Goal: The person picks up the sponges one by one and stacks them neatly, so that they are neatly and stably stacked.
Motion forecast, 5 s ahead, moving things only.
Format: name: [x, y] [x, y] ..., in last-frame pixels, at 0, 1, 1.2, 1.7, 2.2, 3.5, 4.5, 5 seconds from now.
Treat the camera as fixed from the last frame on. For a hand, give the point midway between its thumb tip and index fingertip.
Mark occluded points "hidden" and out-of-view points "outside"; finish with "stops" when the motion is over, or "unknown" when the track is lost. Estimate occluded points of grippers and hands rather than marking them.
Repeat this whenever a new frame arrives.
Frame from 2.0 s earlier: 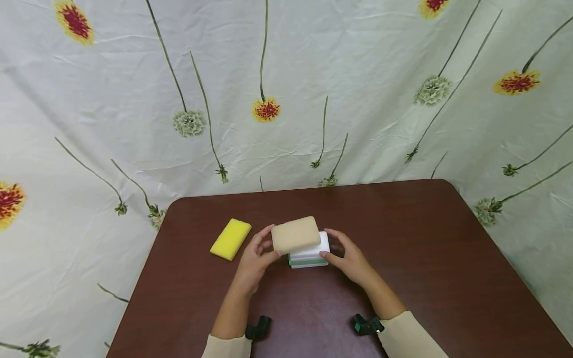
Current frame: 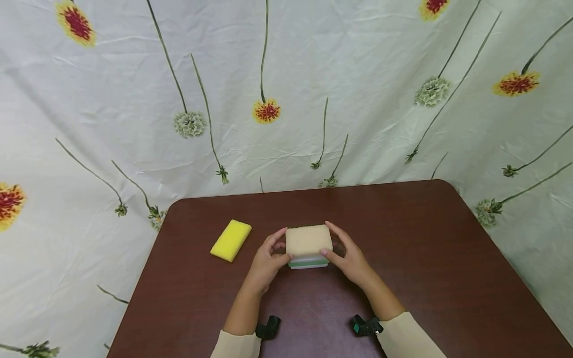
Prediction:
left hand: [279, 241] [276, 239] [268, 234] [247, 229] [229, 231] [212, 250] stops

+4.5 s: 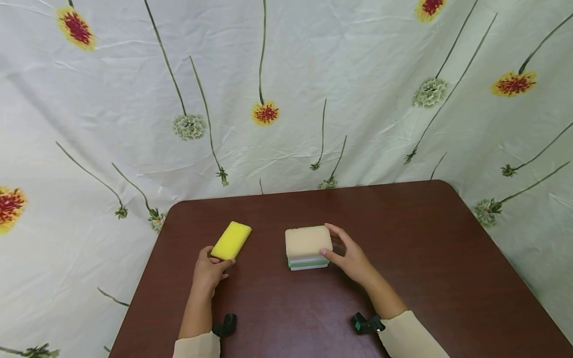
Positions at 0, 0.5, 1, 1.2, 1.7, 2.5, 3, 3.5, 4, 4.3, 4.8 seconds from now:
yellow sponge: [231, 242] [231, 242] [231, 242] [231, 242] [230, 243] [231, 244] [236, 238] [240, 233] [247, 229] [255, 228] [275, 228]
left hand: [212, 253] [212, 253] [212, 253] [214, 254] [213, 255] [212, 254] [212, 249] [214, 243] [219, 238] [226, 236] [245, 234]

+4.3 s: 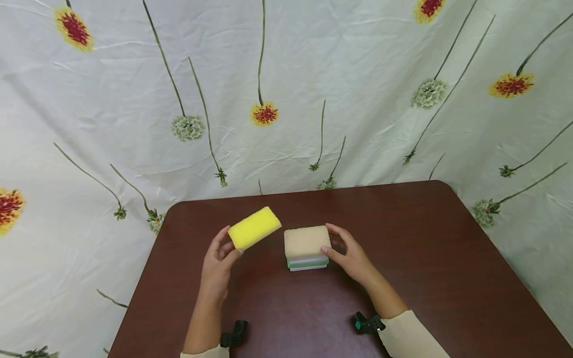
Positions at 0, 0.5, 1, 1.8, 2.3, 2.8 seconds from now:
yellow sponge: [254, 229] [274, 229] [293, 234] [306, 236] stops
left hand: [225, 237] [244, 235] [262, 237] [274, 238] stops

